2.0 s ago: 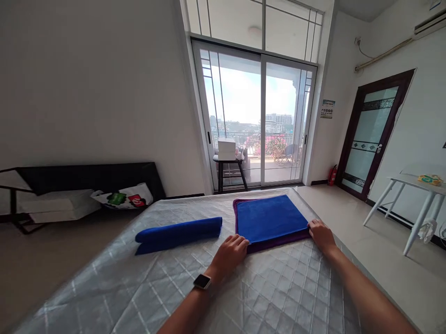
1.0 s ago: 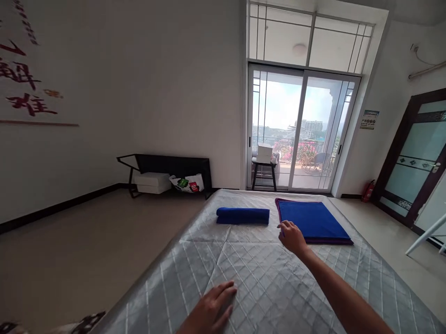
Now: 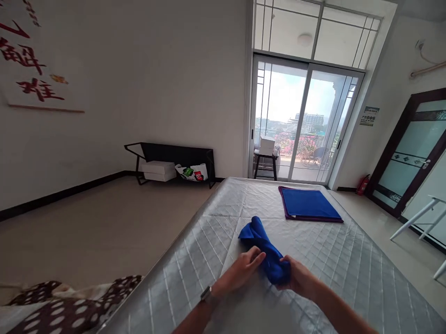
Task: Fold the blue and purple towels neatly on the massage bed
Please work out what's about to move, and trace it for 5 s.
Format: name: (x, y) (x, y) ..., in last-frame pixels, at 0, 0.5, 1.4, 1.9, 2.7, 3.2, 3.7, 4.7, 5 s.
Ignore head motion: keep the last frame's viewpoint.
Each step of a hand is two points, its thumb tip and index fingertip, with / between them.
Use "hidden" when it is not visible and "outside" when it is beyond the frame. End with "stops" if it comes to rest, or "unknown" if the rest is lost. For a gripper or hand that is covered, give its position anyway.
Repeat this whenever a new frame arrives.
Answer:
blue towel: (265, 250) (289, 300) (303, 315) (309, 329) outside outside outside (278, 269) (279, 276)
left hand: (264, 253)/(263, 261) (283, 333)/(283, 330) (274, 273)/(267, 257) (283, 271)/(279, 262) outside (178, 264)/(186, 253) (163, 246)/(167, 243) (183, 310)/(193, 299) outside/(183, 330)
right hand: (277, 257)/(274, 265) (312, 311)/(302, 290) outside/(318, 310) outside/(320, 328) outside/(370, 327) outside outside/(442, 274) (388, 296)/(381, 297) (400, 314)/(392, 314)

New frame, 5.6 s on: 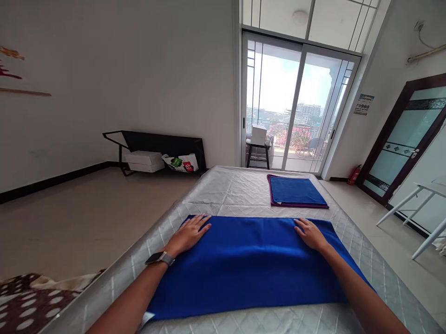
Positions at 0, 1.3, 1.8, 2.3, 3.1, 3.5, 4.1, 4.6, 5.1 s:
right hand: (296, 227)/(293, 219) (228, 232)/(232, 219) (313, 223)/(316, 215) (319, 221)/(323, 215) (282, 224)/(285, 215) (316, 223)/(320, 216) (287, 219)/(288, 210) (270, 225)/(273, 216) (318, 224)/(320, 217)

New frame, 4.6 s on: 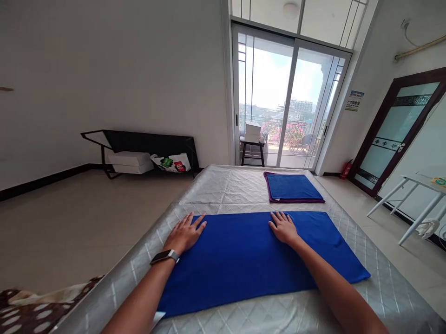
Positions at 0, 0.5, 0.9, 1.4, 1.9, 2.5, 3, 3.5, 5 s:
left hand: (204, 224)/(203, 214) (204, 224)/(202, 213) (200, 221)/(201, 212) (212, 264)/(221, 249) (161, 280)/(182, 265) (206, 222)/(205, 215) (204, 223)/(203, 214) (206, 224)/(203, 213) (198, 228)/(201, 216)
right hand: (270, 222)/(272, 212) (316, 218)/(317, 212) (245, 245)/(250, 230) (285, 248)/(290, 232) (337, 245)/(342, 235) (264, 227)/(264, 217) (315, 218)/(316, 210) (320, 218)/(320, 211) (322, 217)/(324, 210)

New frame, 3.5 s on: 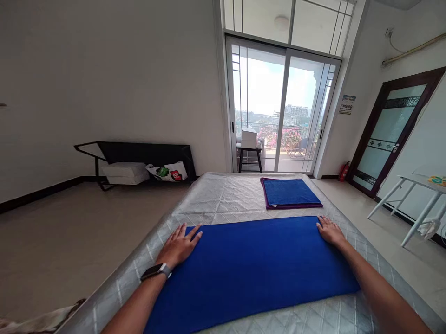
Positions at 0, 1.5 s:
left hand: (200, 234)/(198, 223) (192, 239)/(196, 226)

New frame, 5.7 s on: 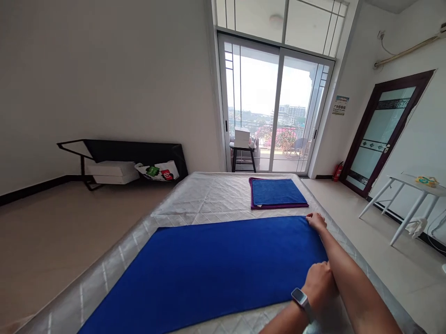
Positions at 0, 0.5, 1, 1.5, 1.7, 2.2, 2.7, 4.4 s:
blue towel: (226, 265) (217, 267) (168, 279) (189, 276) (178, 279) (165, 280) (162, 255) (220, 267)
left hand: (334, 279)/(336, 281) (291, 265)/(286, 266) (75, 325)/(79, 328) unknown

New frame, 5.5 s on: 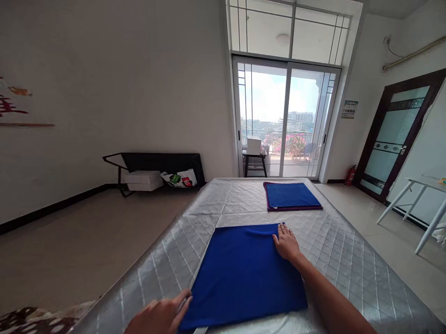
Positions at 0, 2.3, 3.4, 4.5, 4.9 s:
left hand: (191, 297)/(195, 299) (265, 233)/(266, 225) unknown

